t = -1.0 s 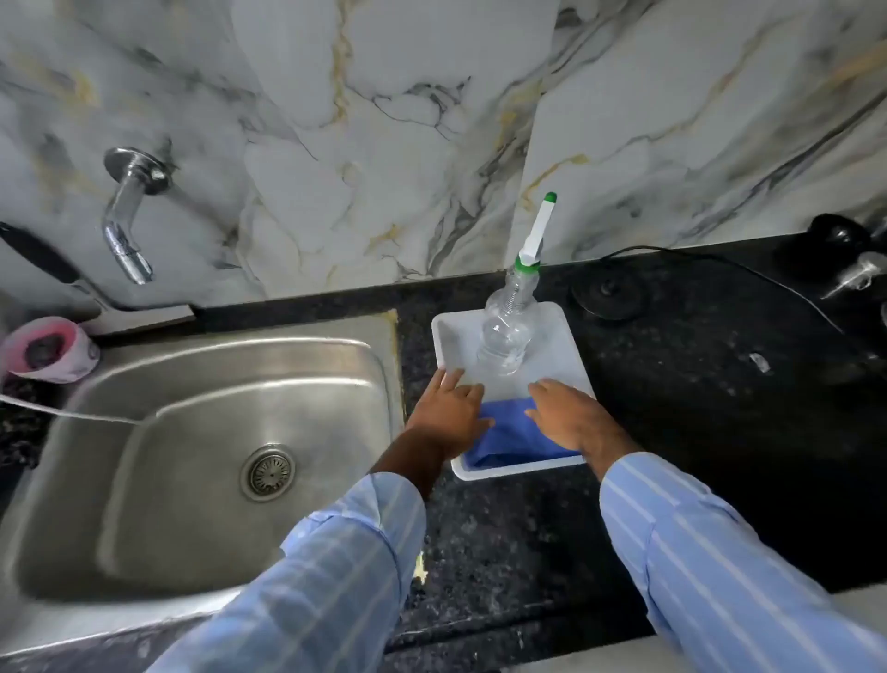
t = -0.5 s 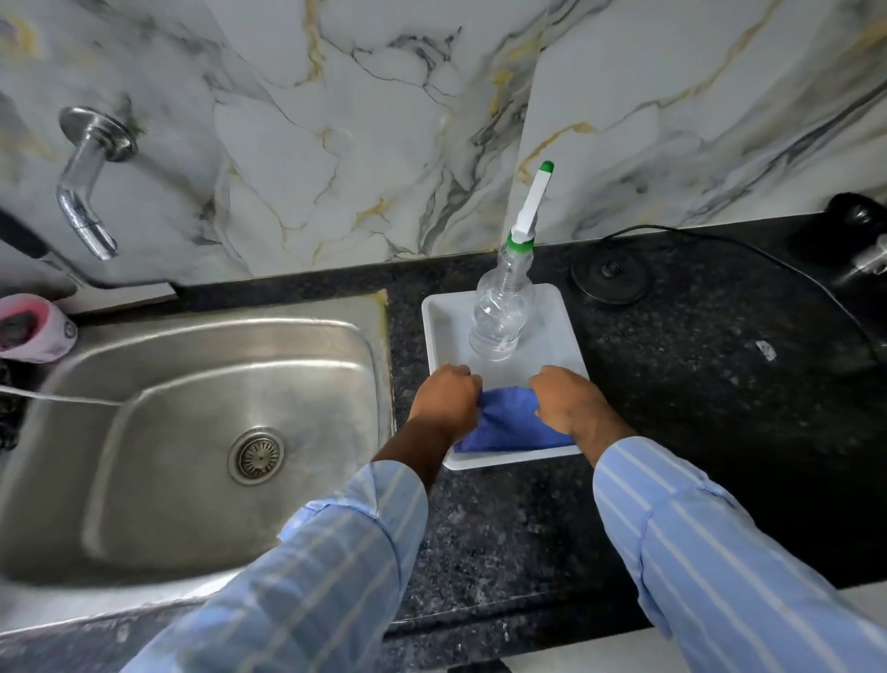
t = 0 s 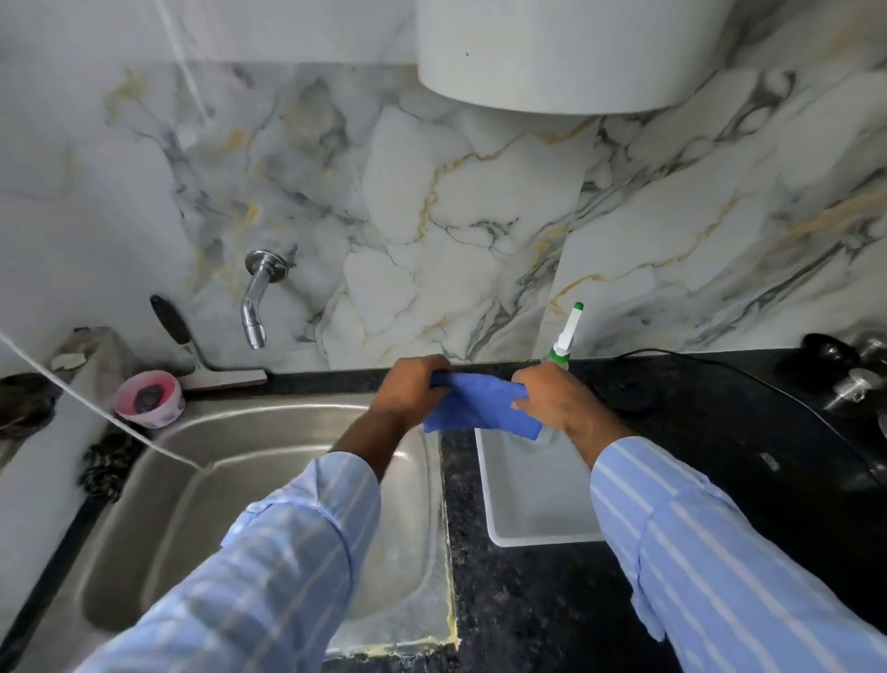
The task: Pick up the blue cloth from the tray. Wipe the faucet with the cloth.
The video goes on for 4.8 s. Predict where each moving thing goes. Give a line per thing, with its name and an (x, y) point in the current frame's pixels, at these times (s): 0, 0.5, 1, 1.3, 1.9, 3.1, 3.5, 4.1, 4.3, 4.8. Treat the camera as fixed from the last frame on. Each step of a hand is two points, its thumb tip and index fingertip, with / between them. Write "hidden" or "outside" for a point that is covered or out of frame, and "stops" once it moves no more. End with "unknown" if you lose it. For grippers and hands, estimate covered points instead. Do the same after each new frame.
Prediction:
blue cloth: (478, 404) (314, 266) (252, 261) (268, 266) (290, 276) (260, 257) (265, 267) (273, 293) (264, 309) (260, 340)
left hand: (436, 390)/(449, 377) (250, 260)/(258, 238) (199, 250)/(180, 242) (220, 263)/(210, 257) (274, 274)/(272, 281) (268, 265)/(277, 267) (294, 297)/(281, 291) (267, 299)/(248, 293) (264, 314)/(246, 300) (247, 348)/(256, 338)
right hand: (517, 399)/(524, 392) (367, 252)/(375, 254) (301, 252)/(308, 242) (304, 245)/(322, 234) (267, 129)/(256, 66) stops

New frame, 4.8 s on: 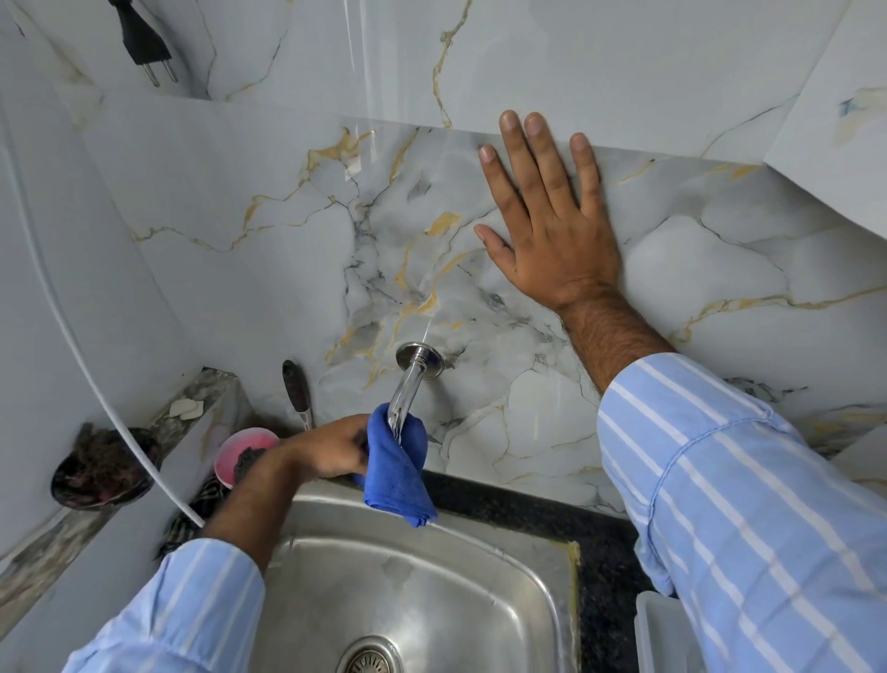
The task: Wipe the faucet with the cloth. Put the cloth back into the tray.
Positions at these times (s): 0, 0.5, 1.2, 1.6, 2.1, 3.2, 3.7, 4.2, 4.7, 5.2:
blue cloth: (395, 466) (415, 456) (421, 399) (431, 383) (413, 430) (405, 433) (399, 508) (459, 556) (596, 605) outside
left hand: (376, 469)/(389, 458) (410, 465)/(405, 448) (423, 429)/(423, 414) (445, 377)/(450, 389) (428, 424)/(418, 417) (418, 449)/(381, 430) (397, 507)/(387, 515) (468, 582)/(437, 491) (529, 606)/(509, 563) outside
right hand: (486, 217)/(502, 141) (486, 218)/(502, 141) (487, 217)/(502, 138) (485, 217)/(501, 139) (486, 216)/(503, 138) (483, 216)/(498, 137) (417, 400)/(428, 386) (467, 516)/(457, 507) (661, 572)/(670, 556) outside

